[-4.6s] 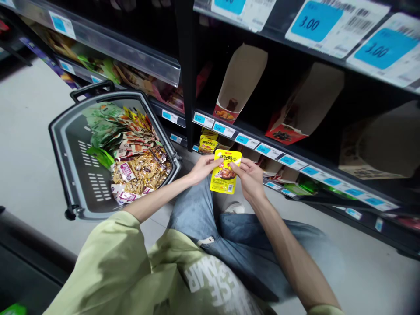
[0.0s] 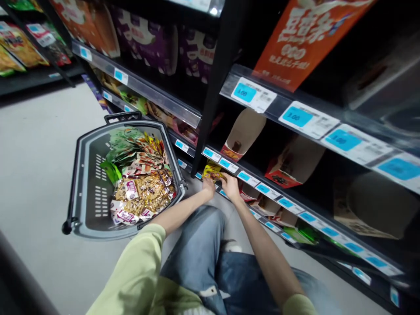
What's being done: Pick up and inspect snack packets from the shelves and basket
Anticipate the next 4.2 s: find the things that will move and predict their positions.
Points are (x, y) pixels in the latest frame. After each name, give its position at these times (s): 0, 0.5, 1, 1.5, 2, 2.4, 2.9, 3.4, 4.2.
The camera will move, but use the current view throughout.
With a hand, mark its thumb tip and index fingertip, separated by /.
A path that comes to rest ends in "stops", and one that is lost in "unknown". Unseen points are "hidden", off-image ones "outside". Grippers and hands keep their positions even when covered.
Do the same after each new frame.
clear noodle snack packet with purple label: (144, 187) (144, 187) (144, 187) (144, 187) (144, 187) (144, 187) (151, 186) (149, 173) (233, 193)
left hand: (214, 191)/(215, 183) (220, 193)/(219, 183) (214, 201)/(217, 195) (147, 174)/(152, 173) (144, 194)/(146, 176) (146, 189)/(149, 170) (151, 197)/(157, 177) (147, 178)/(152, 157) (217, 186)/(218, 173)
right hand: (222, 178)/(219, 173) (221, 178)/(218, 175) (214, 179)/(212, 176) (214, 181)/(212, 179) (198, 238)/(197, 228) (206, 258)/(203, 248) (201, 259)/(196, 246) (208, 253)/(202, 239) (234, 201)/(229, 198)

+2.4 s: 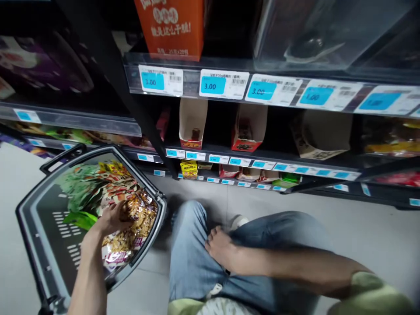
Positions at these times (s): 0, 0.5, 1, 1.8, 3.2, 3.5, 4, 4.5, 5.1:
clear noodle snack packet with purple label: (131, 213) (135, 215) (122, 205) (208, 184) (202, 204) (201, 203) (202, 204) stops
left hand: (130, 222)/(125, 201) (138, 226)/(137, 203) (121, 213)/(115, 189) (193, 184)/(189, 171) (202, 197)/(202, 191) (201, 197)/(202, 191) (203, 198)/(202, 194) (199, 195)/(203, 186) (200, 193)/(204, 188)
right hand: (215, 254)/(209, 246) (209, 259)/(201, 249) (212, 250)/(203, 240) (209, 192)/(207, 190) (210, 197)/(209, 199) (209, 198)/(208, 199) (209, 198)/(206, 197) stops

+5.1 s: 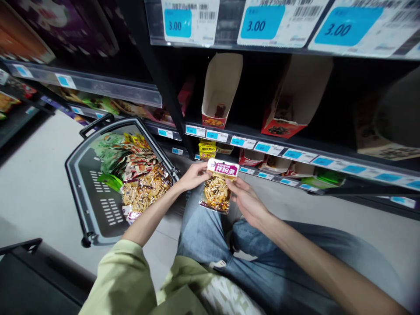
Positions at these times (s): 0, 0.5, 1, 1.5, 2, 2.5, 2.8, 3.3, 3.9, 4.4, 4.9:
clear noodle snack packet with purple label: (219, 186) (218, 184) (219, 186) (218, 183) (217, 182) (218, 180) (221, 178) (223, 175) stops
left hand: (215, 174)/(220, 170) (216, 174)/(218, 170) (215, 177)/(220, 173) (215, 181)/(218, 176) (215, 178)/(219, 174) (215, 189)/(222, 166) (214, 191)/(224, 167) (214, 183)/(220, 173) stops
right hand: (226, 179)/(224, 177) (226, 178)/(224, 178) (223, 181)/(221, 179) (221, 185)/(223, 179) (218, 189)/(222, 179) (219, 189)/(222, 180) (225, 183)/(230, 177) (227, 179)/(232, 174) (226, 180)/(231, 175) (227, 180)/(231, 175) (228, 178)/(228, 173)

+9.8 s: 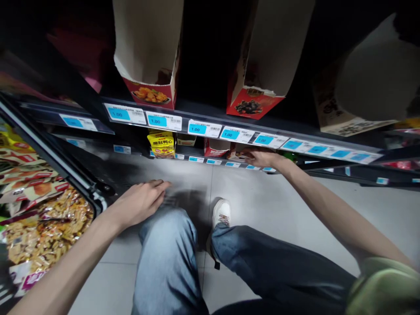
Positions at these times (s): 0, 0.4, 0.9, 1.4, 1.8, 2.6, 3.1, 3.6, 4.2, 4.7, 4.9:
clear noodle snack packet with purple label: hidden hidden outside (28, 271) outside (139, 190) (146, 191) (143, 200) (132, 203) (129, 209) (127, 208)
left hand: (165, 193)/(170, 189) (165, 200)/(172, 192) (164, 197)/(177, 193) (63, 261)/(46, 235) outside/(14, 257) (125, 172)/(136, 159) (152, 186)/(154, 169) (154, 192)/(153, 177) (140, 179)/(146, 174) (140, 179)/(144, 177) (142, 184)/(144, 173)
right hand: (247, 160)/(240, 153) (242, 173)/(238, 161) unknown

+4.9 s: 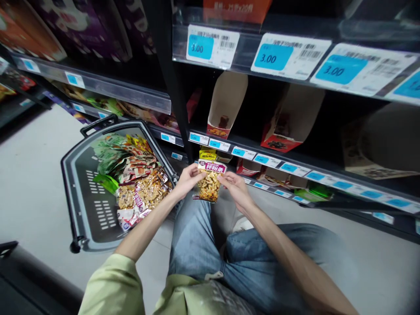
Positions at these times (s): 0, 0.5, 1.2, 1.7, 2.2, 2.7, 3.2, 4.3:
clear noodle snack packet with purple label: (209, 180) (207, 184) (213, 176) (216, 177) (217, 178) (215, 181) (218, 196) hidden
left hand: (208, 174)/(206, 170) (213, 181)/(208, 171) (213, 182)/(209, 172) (211, 176)/(207, 175) (211, 177)/(208, 176) (210, 180)/(207, 179) (215, 194)/(214, 190) (210, 179)/(211, 178)
right hand: (217, 176)/(220, 178) (214, 180)/(218, 181) (217, 178)/(220, 172) (216, 180)/(218, 170) (214, 181)/(216, 170) (217, 179)/(217, 174) (223, 201)/(224, 201) (292, 182)/(292, 179)

